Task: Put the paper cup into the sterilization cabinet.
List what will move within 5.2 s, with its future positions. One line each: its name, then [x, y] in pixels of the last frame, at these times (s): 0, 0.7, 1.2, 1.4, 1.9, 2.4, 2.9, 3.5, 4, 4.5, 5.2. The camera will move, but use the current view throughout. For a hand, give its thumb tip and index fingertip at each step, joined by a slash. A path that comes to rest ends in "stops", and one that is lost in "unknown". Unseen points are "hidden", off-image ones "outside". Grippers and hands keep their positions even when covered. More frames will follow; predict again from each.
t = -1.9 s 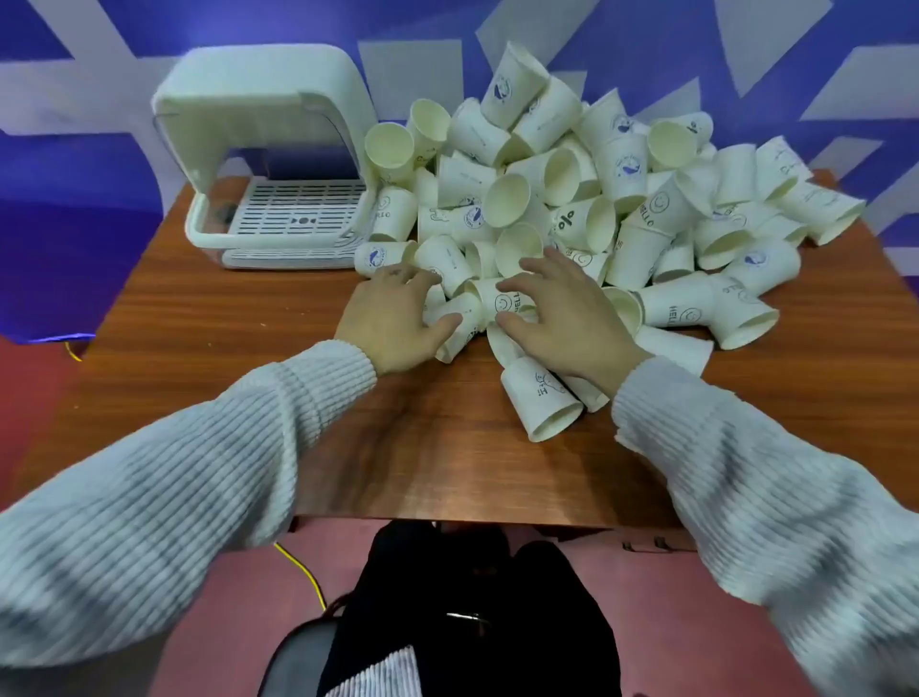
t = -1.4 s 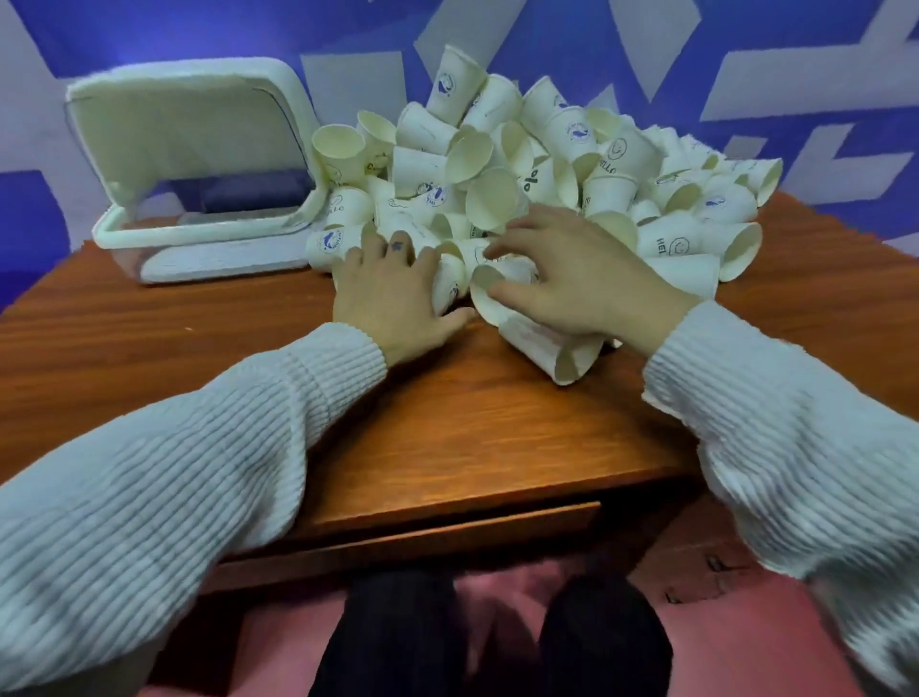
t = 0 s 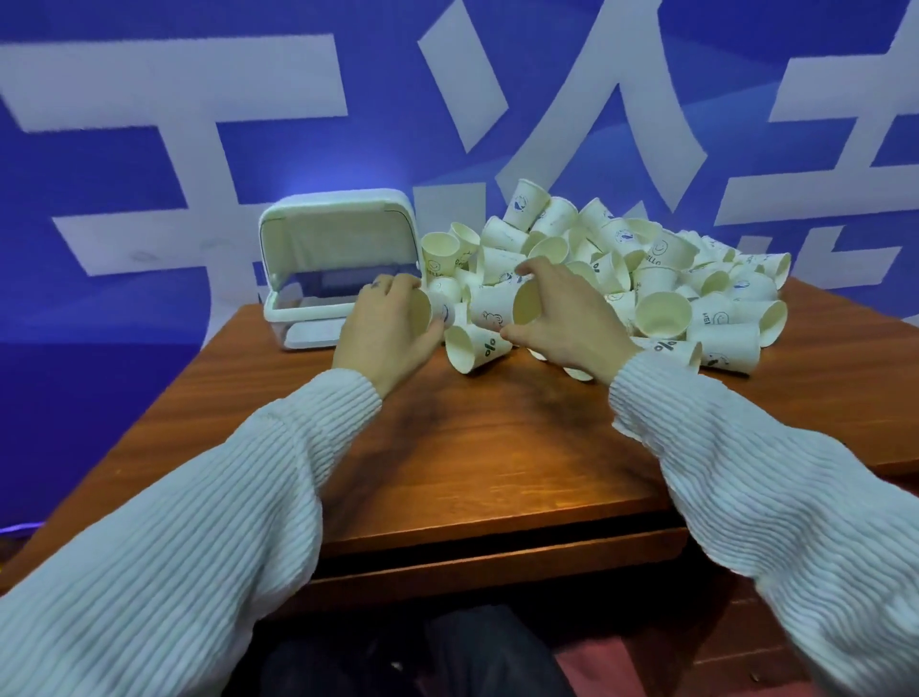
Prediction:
white paper cup with dark print: [503, 303] [402, 263] [382, 295] [383, 311] stops
white paper cup with small print: [429, 310] [336, 241] [331, 242] [354, 242] [366, 256] [379, 271] [379, 271] hidden hidden hidden hidden
paper cup with percent sign: [477, 346] [477, 346] [477, 346] [477, 346] [477, 346] [481, 351] [433, 255] [381, 280] [385, 281] hidden hidden
paper cup with blue logo: [441, 318] [441, 318] [441, 318] [441, 318] [441, 318] [403, 284] [358, 244] [324, 249] [364, 238] [380, 276] [380, 276]
left hand: [442, 318]/[413, 284] [347, 245]/[314, 222] [343, 242]/[323, 215] [366, 239]/[357, 213] [412, 281]/[397, 272] [455, 332]/[461, 283] [374, 253]/[335, 219] [332, 253]/[296, 222] [371, 249]/[350, 210] [398, 271]/[372, 254] [403, 292]/[388, 276]
right hand: [498, 329]/[518, 269] [390, 254]/[397, 230] [378, 272]/[388, 291] [394, 245]/[399, 270] [438, 269]/[438, 277] [478, 370]/[448, 320] [423, 266]/[443, 227] [371, 285]/[392, 269] [393, 277]/[403, 239] [427, 310]/[431, 287] [433, 318]/[441, 295]

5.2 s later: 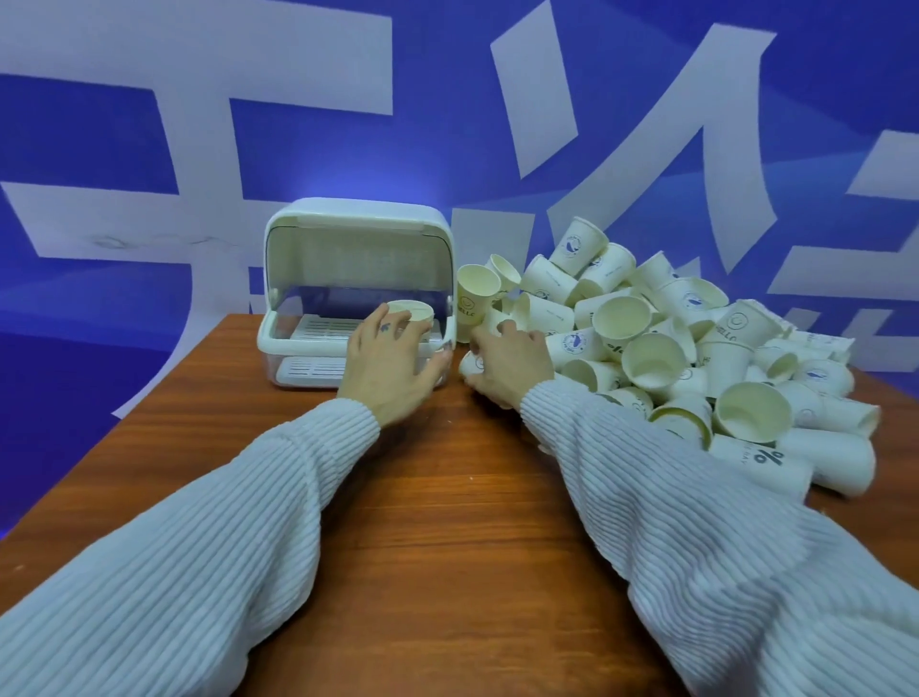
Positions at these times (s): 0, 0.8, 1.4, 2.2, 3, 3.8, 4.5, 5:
white paper cup: [474, 366] [434, 331] [339, 288] [359, 275] [407, 310] [407, 310] hidden hidden
paper cup with HELLO smiley: [477, 292] [478, 292] [459, 234] [406, 311] hidden hidden hidden hidden
white printed paper cup: hidden [536, 402] [536, 402] hidden [528, 393] [522, 384] [410, 314] [329, 298]
paper cup with blue logo: [622, 322] [622, 322] [622, 322] [622, 322] [622, 322] [667, 359] [506, 276] [404, 287]
left hand: [445, 346]/[424, 319] [465, 336]/[405, 270] [360, 282]/[292, 247] [384, 275]/[326, 239] [474, 352]/[466, 314] [550, 396]/[501, 324] [438, 306]/[382, 263] [354, 292]/[299, 254]
right hand: [470, 375]/[480, 347] [486, 311]/[478, 311] [489, 244]/[493, 233] [420, 293]/[412, 274] [517, 400]/[512, 365] [673, 390]/[658, 376] [533, 283]/[524, 277] [419, 282]/[402, 280]

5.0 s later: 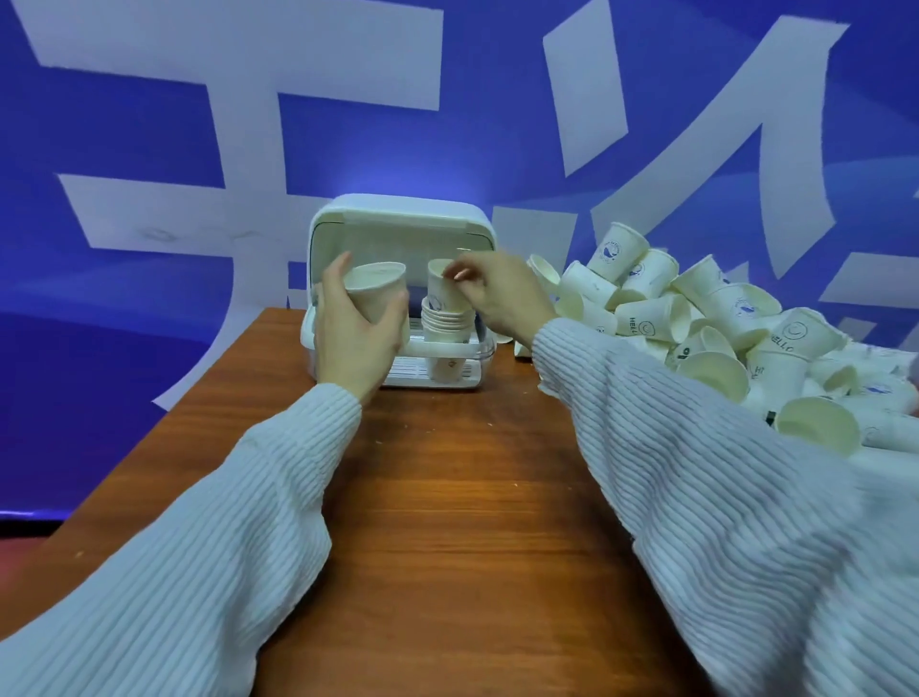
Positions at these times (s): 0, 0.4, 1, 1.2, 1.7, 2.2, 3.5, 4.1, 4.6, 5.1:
white printed paper cup: [378, 296] [401, 265] [457, 300] [457, 300] [457, 300] [457, 300] hidden hidden hidden hidden
white paper cup with lettering: [631, 398] [631, 398] [631, 398] [631, 398] [631, 398] [679, 443] [388, 249] [450, 292] stops
white paper cup: [712, 378] [712, 378] [712, 378] [712, 378] [712, 378] [699, 378] [443, 298] hidden hidden hidden
paper cup with black lettering: [565, 363] [565, 363] [565, 363] [565, 363] [565, 363] [565, 363] [565, 363] [565, 363] [557, 332] [559, 359]
left hand: [401, 289]/[346, 250] [422, 261]/[371, 221] [480, 301]/[437, 290] [488, 303]/[438, 279] [701, 446]/[661, 378] [688, 475]/[683, 404] [397, 254]/[360, 212] [481, 304]/[448, 280] [548, 374]/[539, 301] [571, 388]/[544, 304]
right hand: [463, 281]/[445, 278] [471, 295]/[452, 283] [531, 306]/[517, 298] [566, 311]/[550, 300] [712, 371]/[705, 338] [690, 404]/[670, 342] [436, 347]/[442, 274] [568, 332]/[548, 301] [555, 338]/[564, 315] [652, 452]/[625, 393]

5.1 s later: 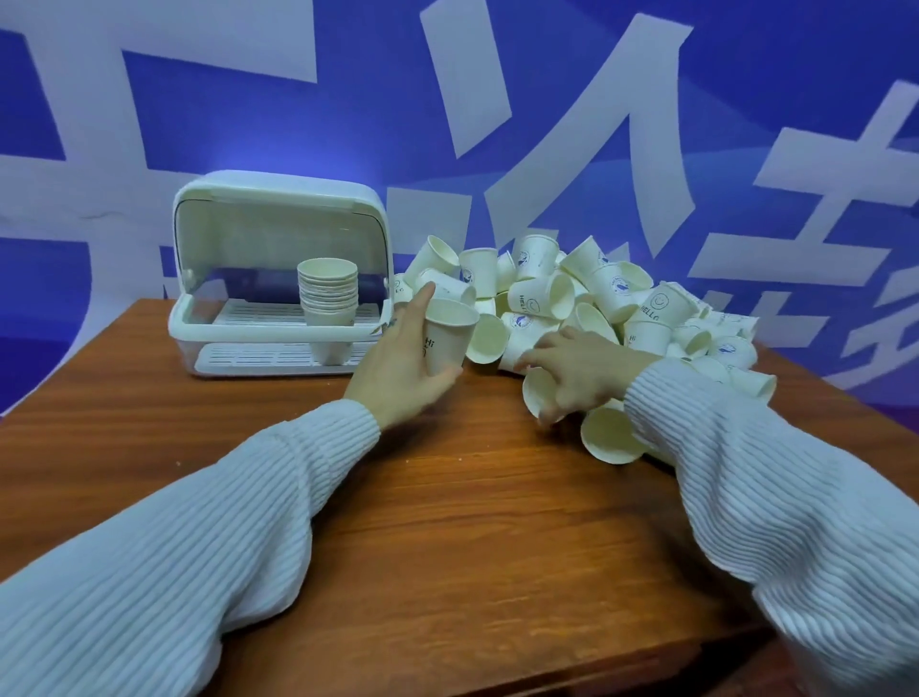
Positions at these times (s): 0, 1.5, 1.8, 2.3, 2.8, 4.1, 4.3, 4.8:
paper cup with black lettering: [447, 336] [243, 200] [315, 247] [325, 268] [325, 268] [325, 268] [325, 268] hidden
white paper cup: [546, 391] [321, 279] hidden hidden hidden hidden hidden hidden
paper cup with blue logo: [613, 433] hidden hidden hidden [622, 432] [406, 301] [276, 246] [212, 235]
white paper cup: [669, 380] [669, 380] [669, 380] [669, 380] [673, 388] [487, 300] [405, 253] [322, 245]
left hand: [459, 364]/[429, 282] [275, 220]/[208, 165] [334, 259]/[293, 207] [370, 266]/[339, 230] [652, 445]/[624, 371] [411, 286]/[383, 249] [270, 239]/[227, 210] [207, 231]/[161, 203]
right hand: [537, 419]/[515, 366] [306, 307]/[331, 242] [331, 317]/[356, 232] [413, 291]/[437, 229] [676, 390]/[657, 362] [482, 324]/[515, 273] [398, 257]/[417, 214] [306, 250]/[306, 214]

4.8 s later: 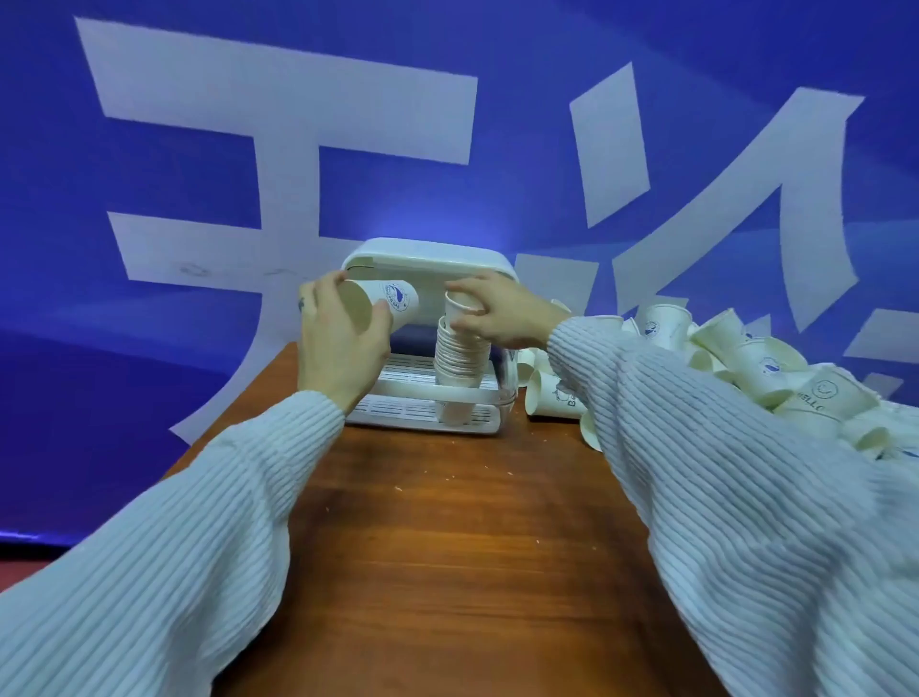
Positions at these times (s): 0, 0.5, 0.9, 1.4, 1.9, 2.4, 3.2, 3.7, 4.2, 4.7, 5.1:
paper cup with blue logo: [382, 303] [447, 271] [477, 327] [464, 324] [464, 324] [464, 324] [464, 324] hidden hidden hidden hidden
white printed paper cup: [609, 427] [609, 427] [609, 427] [628, 424] [644, 427] [708, 455] [404, 298] [362, 310] [417, 253] [466, 317] [472, 318]
white paper cup with dark print: hidden hidden hidden hidden [775, 512] [770, 515] [508, 277] [454, 322] [456, 318] hidden hidden
left hand: [380, 301]/[345, 274] [445, 266]/[422, 222] [499, 335]/[481, 315] [555, 394]/[549, 348] [656, 461]/[638, 367] [733, 490]/[691, 387] [435, 299]/[378, 260] [389, 315]/[339, 276] [442, 262]/[390, 216] [486, 317]/[451, 293] [504, 329]/[475, 280]
right hand: [452, 316]/[451, 282] [482, 312]/[500, 260] [553, 322]/[566, 280] [634, 397]/[616, 389] [747, 452]/[739, 441] [793, 538]/[730, 471] [502, 292]/[531, 236] [436, 342]/[451, 293] [457, 340]/[481, 266] [514, 349]/[531, 284] [580, 370]/[589, 317]

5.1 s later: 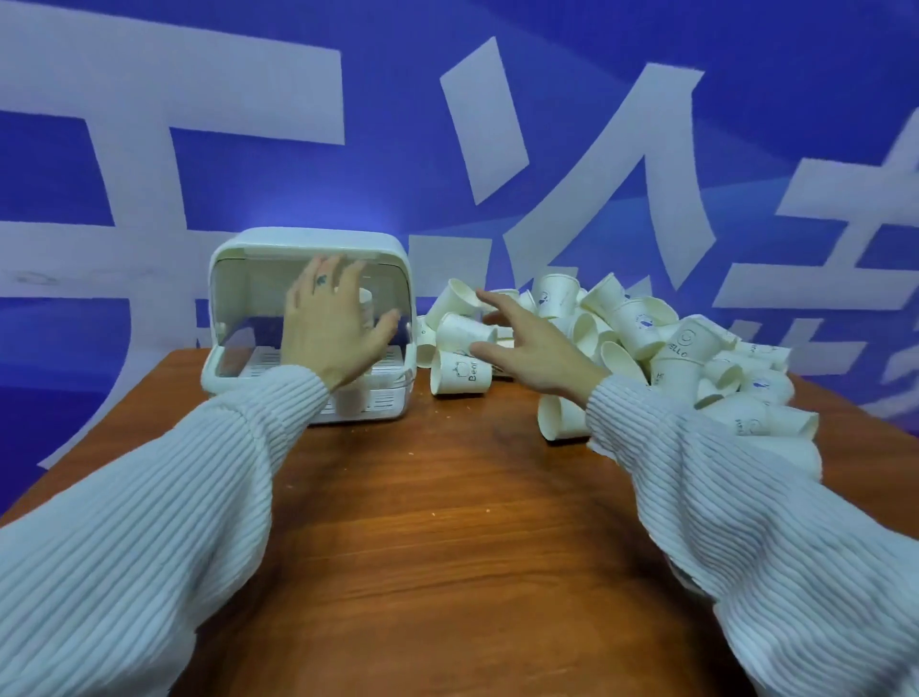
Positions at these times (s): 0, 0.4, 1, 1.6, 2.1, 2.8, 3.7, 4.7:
white paper cup with dark print: [358, 393] [358, 393] [358, 393] [358, 393] [358, 393] [355, 388] [380, 357] [399, 355]
paper cup with black lettering: [563, 417] [563, 417] [586, 413] [384, 271] [240, 276] [358, 287] [380, 275] [399, 281]
paper cup with swirl smiley: [731, 476] [731, 476] [723, 468] [495, 312] [343, 283] hidden hidden hidden
left hand: [394, 311]/[362, 263] [609, 443]/[604, 386] [608, 436]/[566, 379] [390, 266]/[345, 229] [233, 264]/[181, 226] [377, 293]/[378, 267] [402, 311]/[358, 281] [601, 418]/[582, 380]
right hand: [470, 344]/[478, 292] [713, 443]/[692, 399] [742, 492]/[678, 444] [484, 323]/[511, 266] [343, 278]/[352, 253] [355, 344]/[386, 258] [431, 338]/[446, 286] [631, 399]/[631, 373]

